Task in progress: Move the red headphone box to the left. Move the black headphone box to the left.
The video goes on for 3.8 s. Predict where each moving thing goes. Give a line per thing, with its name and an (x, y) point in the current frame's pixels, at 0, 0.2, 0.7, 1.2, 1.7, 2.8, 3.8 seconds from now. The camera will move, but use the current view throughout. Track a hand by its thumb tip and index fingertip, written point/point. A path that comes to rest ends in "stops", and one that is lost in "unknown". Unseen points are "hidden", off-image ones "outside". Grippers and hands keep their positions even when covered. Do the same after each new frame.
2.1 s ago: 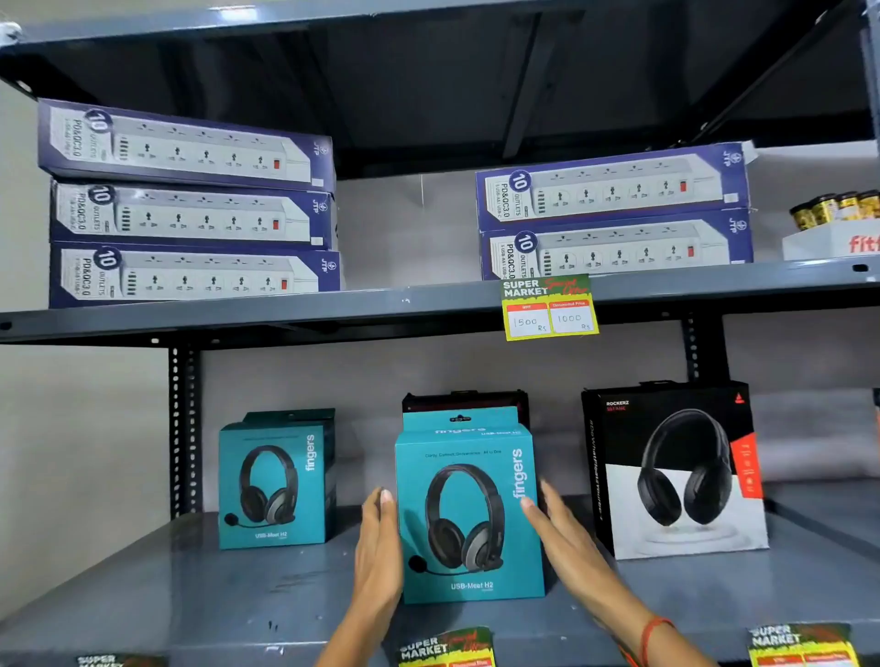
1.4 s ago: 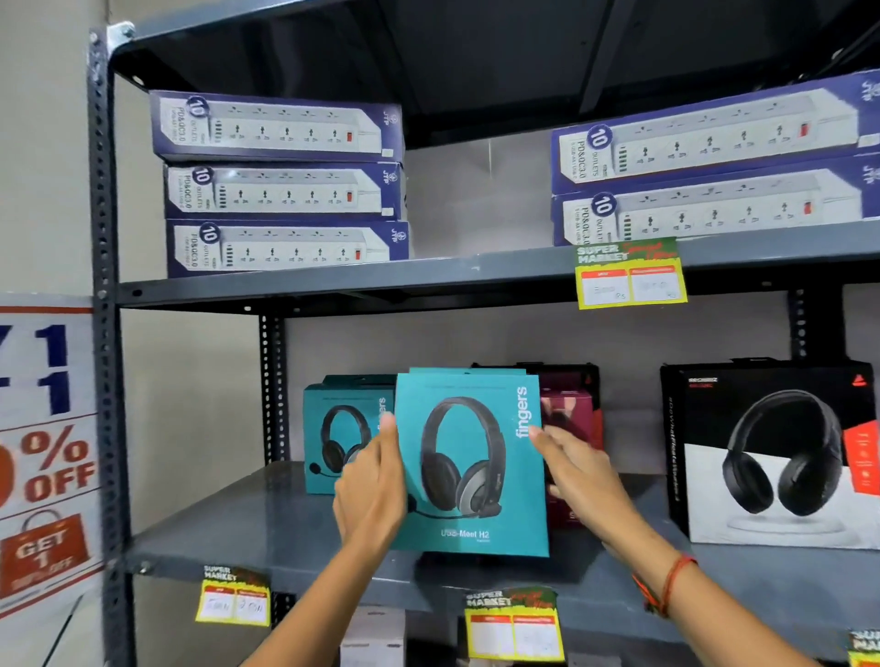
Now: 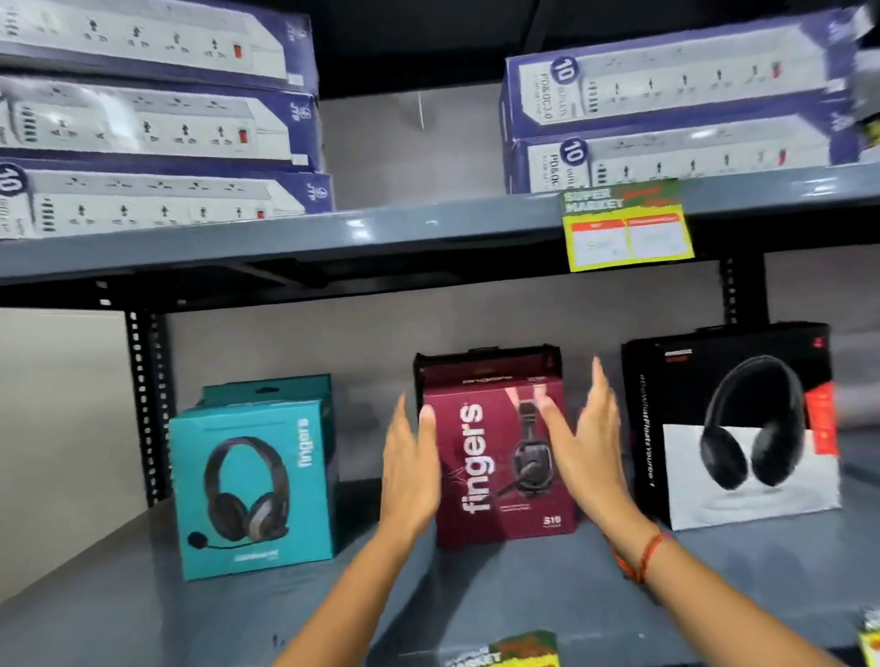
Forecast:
dark red Fingers headphone box: (499, 461) (504, 458) (454, 471) (303, 512) (281, 518) stops
black and white Rockerz headphone box: (740, 428) (740, 428) (740, 428) (740, 428) (740, 428) (777, 420) (518, 438)
left hand: (427, 411)/(399, 395) (434, 432)/(438, 438) (359, 426)/(380, 465) (184, 501)/(213, 484) (445, 376)/(402, 328) (665, 377)/(675, 430) (419, 422)/(418, 435)
right hand: (541, 404)/(588, 369) (550, 433)/(565, 417) (516, 414)/(502, 433) (347, 487)/(368, 451) (525, 388)/(558, 347) (847, 372)/(817, 416) (568, 438)/(565, 423)

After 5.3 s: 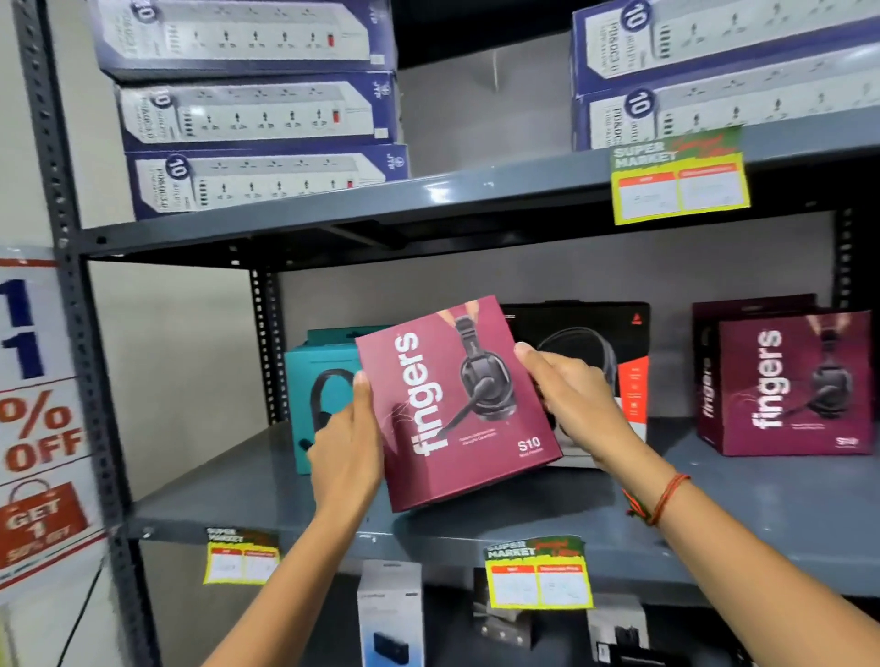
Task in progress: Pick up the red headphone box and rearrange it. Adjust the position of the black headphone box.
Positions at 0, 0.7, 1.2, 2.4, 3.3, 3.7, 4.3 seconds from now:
dark red Fingers headphone box: (458, 403) (676, 352) (872, 403) (825, 412) (861, 410) stops
black and white Rockerz headphone box: (584, 374) (584, 374) (584, 374) (584, 374) (584, 374) (555, 387) (551, 386)
left hand: (353, 374)/(380, 420) (645, 372)/(600, 318) (811, 370)/(781, 374) (845, 462)/(760, 410) (575, 408)/(474, 346) (545, 433)/(466, 390) (522, 437)/(513, 405)
right hand: (519, 342)/(504, 382) (852, 319)/(798, 303) outside outside/(853, 402) (658, 372)/(715, 303) (620, 389)/(641, 380) (590, 422)/(591, 400)

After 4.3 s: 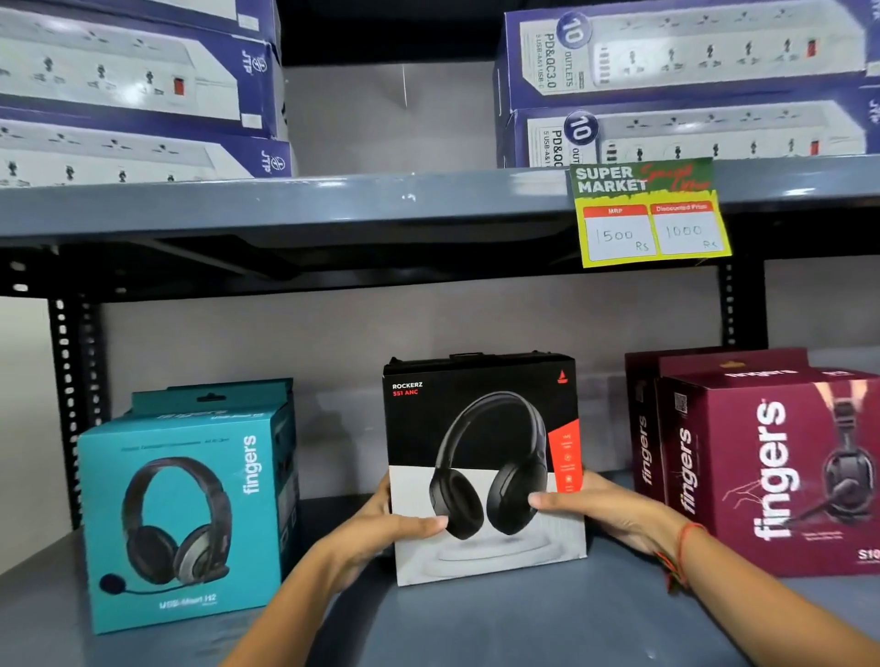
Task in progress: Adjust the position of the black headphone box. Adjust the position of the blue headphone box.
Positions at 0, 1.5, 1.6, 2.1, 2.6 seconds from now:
teal blue Fingers headphone box: (181, 521) (264, 503) (278, 503) (286, 501) (280, 508)
left hand: (447, 536)/(431, 482) (163, 549)/(65, 479) (147, 569)/(96, 495) (117, 579)/(167, 517) (89, 581)/(155, 509)
right hand: (529, 506)/(523, 470) (225, 530)/(295, 443) (215, 543)/(281, 467) (184, 548)/(227, 500) (172, 558)/(247, 492)

